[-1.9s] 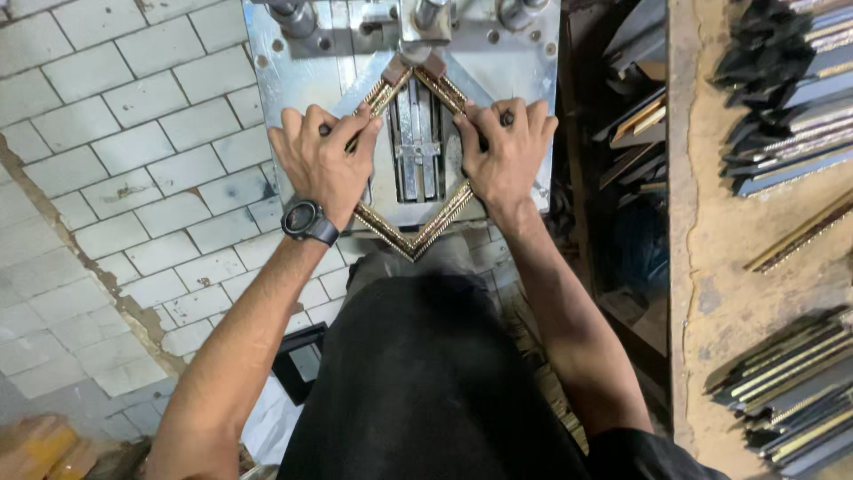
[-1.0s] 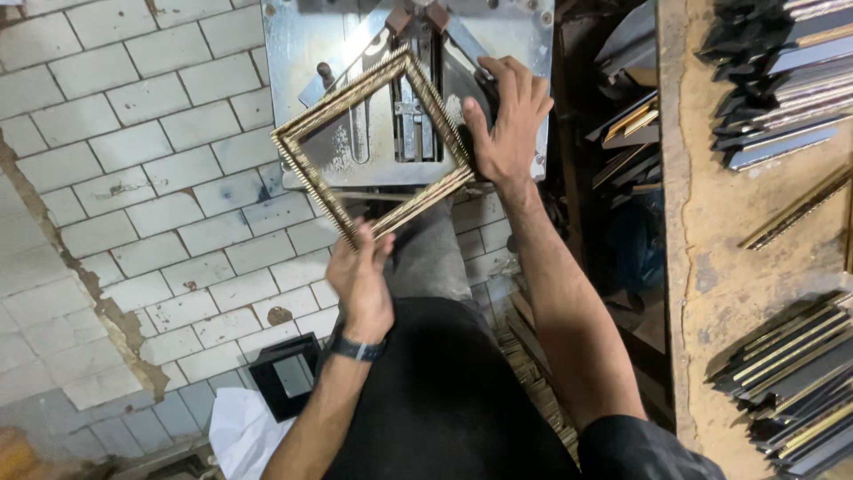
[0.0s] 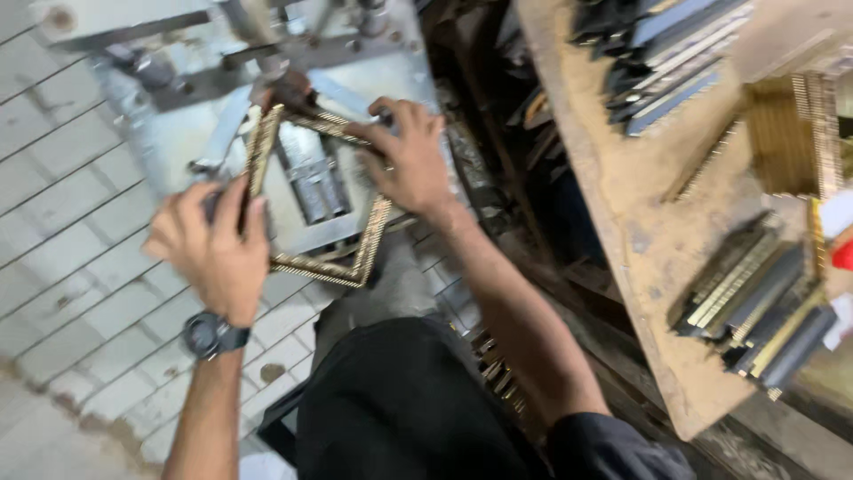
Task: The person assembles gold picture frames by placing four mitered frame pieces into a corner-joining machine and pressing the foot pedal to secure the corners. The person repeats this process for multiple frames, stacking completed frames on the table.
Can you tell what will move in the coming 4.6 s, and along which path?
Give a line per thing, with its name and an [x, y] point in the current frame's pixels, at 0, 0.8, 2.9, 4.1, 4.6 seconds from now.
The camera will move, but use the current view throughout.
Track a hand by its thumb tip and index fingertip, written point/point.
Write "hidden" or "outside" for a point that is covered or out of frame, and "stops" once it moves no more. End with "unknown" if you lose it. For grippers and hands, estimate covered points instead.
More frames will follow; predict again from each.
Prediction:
gold picture frame: [317, 193] [293, 196] [387, 244] outside [681, 35]
left hand: [253, 212]/[239, 198] [249, 177]/[231, 163] [338, 283]/[312, 273] [721, 68]/[714, 43] outside
right hand: [356, 163]/[342, 132] [334, 167]/[335, 142] [423, 326]/[428, 311] outside [850, 71]/[800, 78]

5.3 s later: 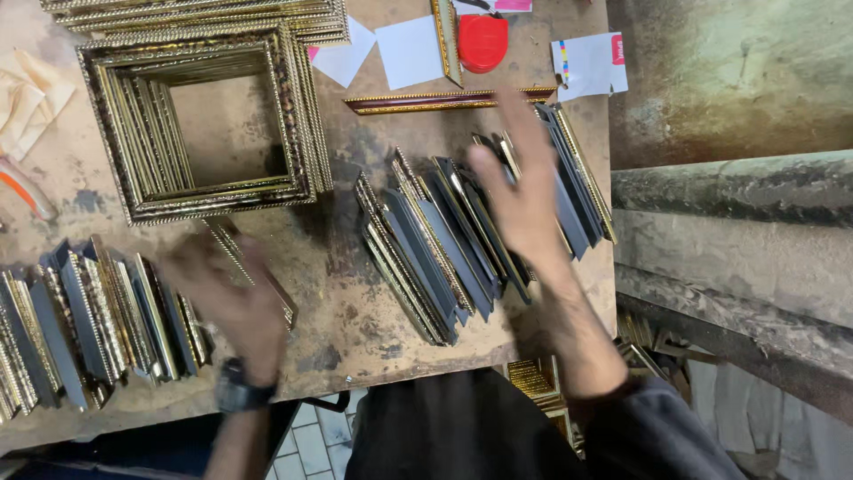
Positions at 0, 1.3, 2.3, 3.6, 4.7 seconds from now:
pile of gold and black moulding strips: [477, 227] [435, 270] [430, 257] stops
left hand: [246, 234]/[217, 222] [390, 296]/[338, 272] [472, 268]/[469, 251] [473, 244]/[514, 215] [478, 235]/[499, 214]
right hand: [473, 156]/[499, 98] [507, 254]/[503, 224] [486, 242]/[488, 220] [520, 238]/[514, 235] [520, 255]/[513, 253]

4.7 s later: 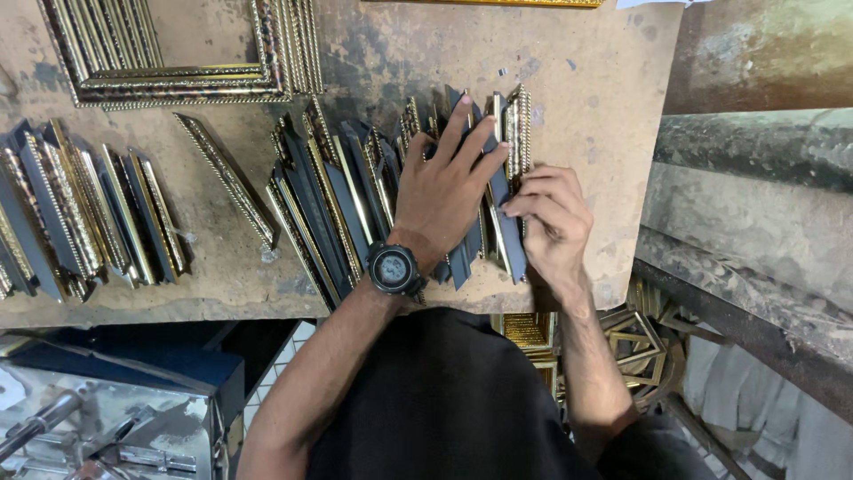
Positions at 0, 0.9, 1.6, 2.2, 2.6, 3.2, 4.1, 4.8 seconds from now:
pile of gold and black moulding strips: [404, 200] [404, 198] [410, 198] [409, 195] [404, 201] [436, 207] [428, 209] [436, 197]
clear plastic strip: hidden hidden [562, 192] [567, 188] [580, 186] [638, 212] [612, 223] [610, 183]
left hand: [470, 177]/[500, 151] [491, 187]/[505, 182] [511, 228]/[523, 214] [496, 179]/[497, 178] [540, 206]/[559, 164] [573, 245]/[600, 173] [553, 208]/[559, 155] [535, 214]/[515, 162]
right hand: [522, 207]/[511, 205] [512, 208]/[522, 215] [600, 187]/[587, 187] [600, 183]/[587, 185] [597, 172]/[589, 170] [665, 206]/[705, 199] [623, 201]/[658, 209] [660, 188]/[684, 190]

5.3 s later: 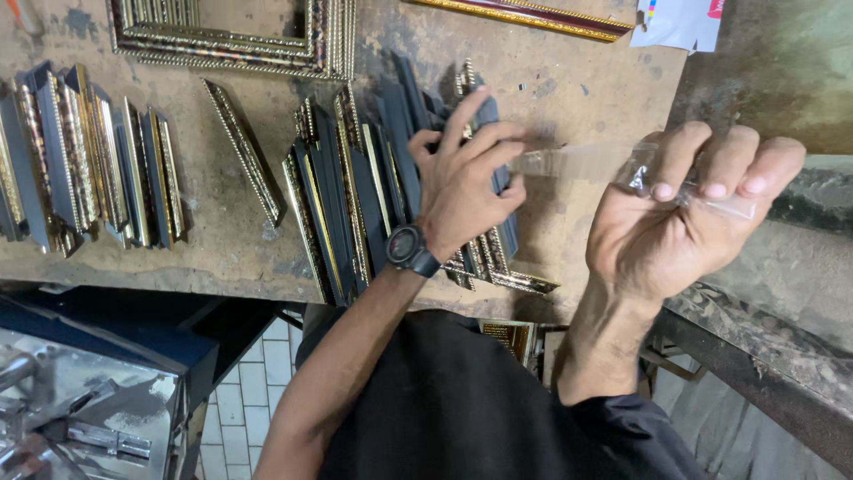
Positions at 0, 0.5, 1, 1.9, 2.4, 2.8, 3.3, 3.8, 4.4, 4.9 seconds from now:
pile of gold and black moulding strips: [403, 184] [391, 178] [374, 191] [400, 199] [440, 182] [417, 213] [417, 213] [445, 224] [505, 206] [460, 218]
clear plastic strip: [626, 173] [529, 140] [403, 96] [503, 122] [528, 147] [581, 173] [580, 203] [564, 215] [598, 239] [598, 239]
left hand: [511, 182]/[523, 154] [492, 163]/[495, 127] [473, 125]/[473, 121] [512, 153]/[510, 133] [527, 151]/[518, 127] [556, 175]/[577, 147] [516, 298]/[519, 272] [430, 254]/[351, 210] [457, 246]/[411, 206] [394, 308]/[370, 285]
right hand: [696, 170]/[732, 191] [628, 115]/[665, 123] [527, 208]/[556, 187] [448, 279]/[462, 235] [556, 153]/[547, 108] [565, 158]/[567, 140] [604, 194]/[594, 200] [554, 195]/[549, 199] [680, 234]/[669, 225] [479, 328]/[507, 331]

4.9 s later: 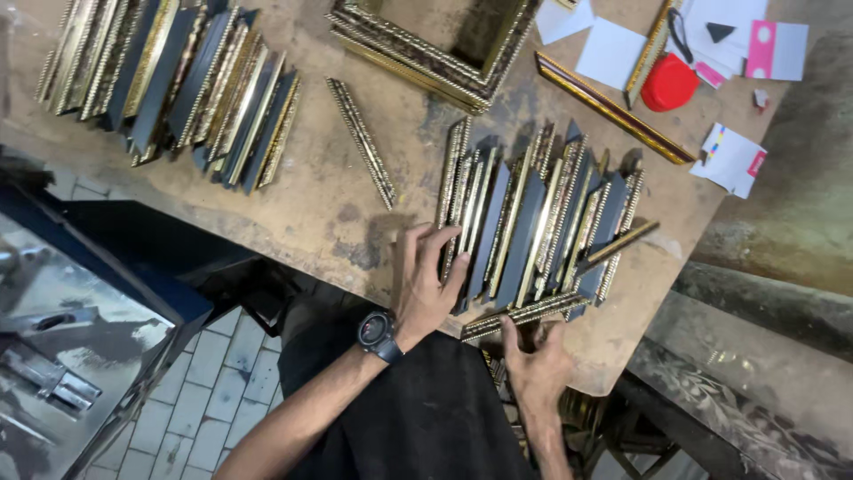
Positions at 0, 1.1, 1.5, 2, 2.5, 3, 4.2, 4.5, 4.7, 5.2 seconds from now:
pile of gold and black moulding strips: [536, 220] outside stops
small silver strip of V-nails: hidden [432, 266] [144, 379] hidden hidden hidden hidden hidden hidden hidden
left hand: [469, 256]/[458, 227] [332, 279]/[310, 263] [126, 404]/[107, 399] [24, 452]/[17, 444] [53, 445]/[49, 433] outside outside outside outside outside
right hand: [513, 325]/[538, 337] [431, 273]/[418, 262] [146, 388]/[136, 374] outside [4, 327]/[15, 314] [365, 241]/[384, 228] [51, 403]/[14, 400] [24, 358]/outside [35, 341]/[12, 337] outside

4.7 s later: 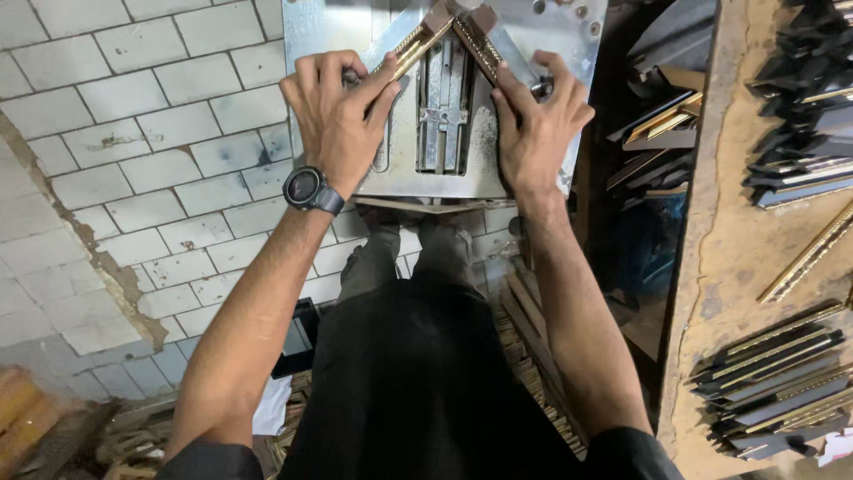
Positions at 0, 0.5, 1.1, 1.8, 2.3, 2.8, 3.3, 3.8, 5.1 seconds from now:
mitered gold moulding piece: [400, 59] [396, 62] [396, 62] [408, 54] [408, 59] [395, 70] [395, 70] [410, 59] [422, 5]
mitered gold moulding piece: [489, 61] [525, 70] [525, 70] [506, 55] [522, 80] [522, 80] [522, 80] [509, 65] [511, 14]
left hand: [397, 82]/[392, 53] [349, 108]/[299, 32] [349, 119]/[314, 52] [402, 76]/[403, 50] [403, 82]/[398, 41] [323, 95]/[284, 41] [330, 127]/[326, 112] [408, 90]/[398, 60] [412, 51]/[408, 37]
right hand: [500, 104]/[506, 80] [627, 121]/[650, 84] [603, 109]/[598, 105] [502, 78]/[518, 64] [641, 126]/[667, 81] [646, 124]/[663, 90] [632, 109]/[649, 85] [513, 87]/[531, 70] [504, 54]/[523, 51]

